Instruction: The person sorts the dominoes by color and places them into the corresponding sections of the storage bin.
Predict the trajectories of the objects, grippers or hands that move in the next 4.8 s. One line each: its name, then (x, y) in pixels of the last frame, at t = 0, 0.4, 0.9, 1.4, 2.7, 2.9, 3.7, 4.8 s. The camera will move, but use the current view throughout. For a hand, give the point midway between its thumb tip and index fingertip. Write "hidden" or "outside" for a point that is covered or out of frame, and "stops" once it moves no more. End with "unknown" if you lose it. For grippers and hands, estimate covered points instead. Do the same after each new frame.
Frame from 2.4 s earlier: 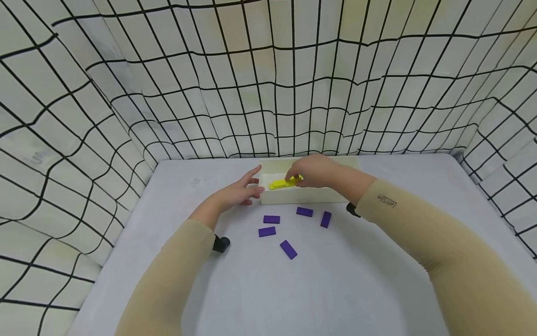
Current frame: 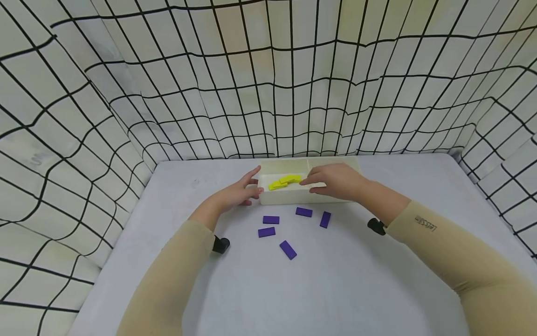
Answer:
purple domino: (326, 219) (326, 219) (326, 219) (325, 222) (329, 223) (330, 223) (335, 192) (321, 179)
right hand: (295, 190) (314, 205) (317, 217) (315, 221) (317, 224) (318, 224) (323, 195) (308, 181)

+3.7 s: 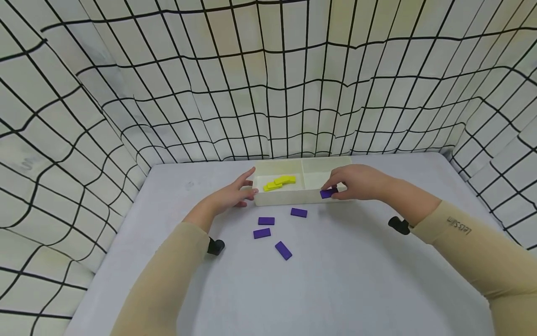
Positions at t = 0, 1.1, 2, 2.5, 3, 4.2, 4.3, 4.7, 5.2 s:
purple domino: (328, 192) (314, 179) stops
right hand: (317, 195) (303, 182) (302, 181) (300, 180) (302, 175) (309, 198) (307, 201) (300, 210) (289, 216)

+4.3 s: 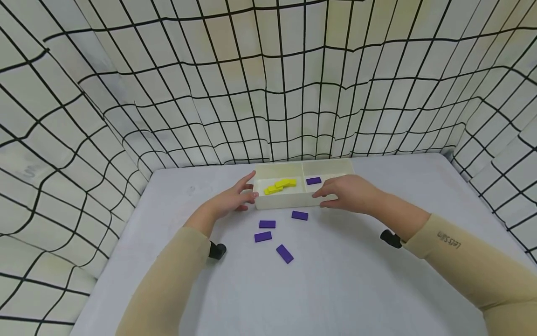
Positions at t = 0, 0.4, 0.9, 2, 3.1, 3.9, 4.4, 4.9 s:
purple domino: (300, 216) (300, 216) (299, 215) (298, 214) (327, 180) stops
right hand: (308, 203) (300, 213) (289, 219) (288, 217) (316, 183) stops

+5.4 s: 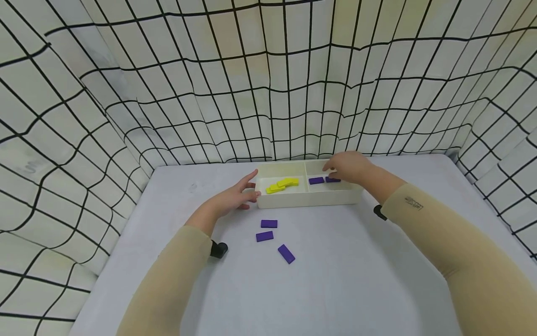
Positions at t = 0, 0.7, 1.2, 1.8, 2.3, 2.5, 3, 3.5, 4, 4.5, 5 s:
purple domino: (286, 254) (286, 254) (286, 254) (286, 254) (286, 254) (287, 254) (285, 253) (288, 249) (291, 246) (295, 236) (312, 209)
right hand: (316, 175) (318, 177) (307, 197) (287, 226) (275, 243) (272, 249) (272, 254) (274, 252) (278, 249) (281, 239) (298, 212)

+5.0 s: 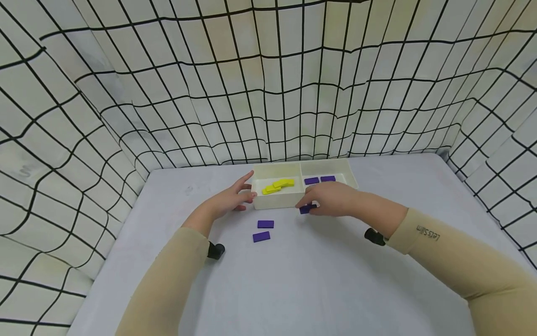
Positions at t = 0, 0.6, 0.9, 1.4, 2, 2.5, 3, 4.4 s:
purple domino: (307, 208) (320, 181) (318, 181) (313, 186) stops
right hand: (294, 212) (306, 183) (305, 183) (302, 187) (302, 184) (303, 181) (305, 181) (261, 228)

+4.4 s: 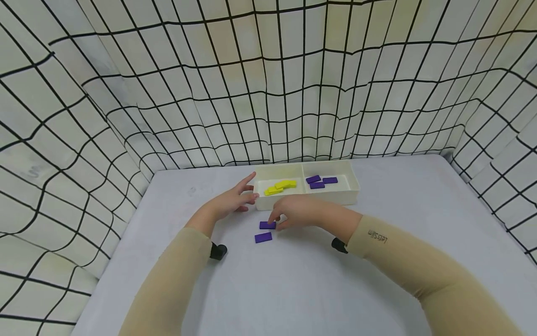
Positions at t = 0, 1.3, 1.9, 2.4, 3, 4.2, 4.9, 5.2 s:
purple domino: (263, 237) (262, 237) (268, 224) (301, 196) (329, 178) (330, 183) stops
right hand: (263, 229) (250, 240) (255, 227) (288, 200) (315, 182) (320, 184) (315, 180) (312, 179)

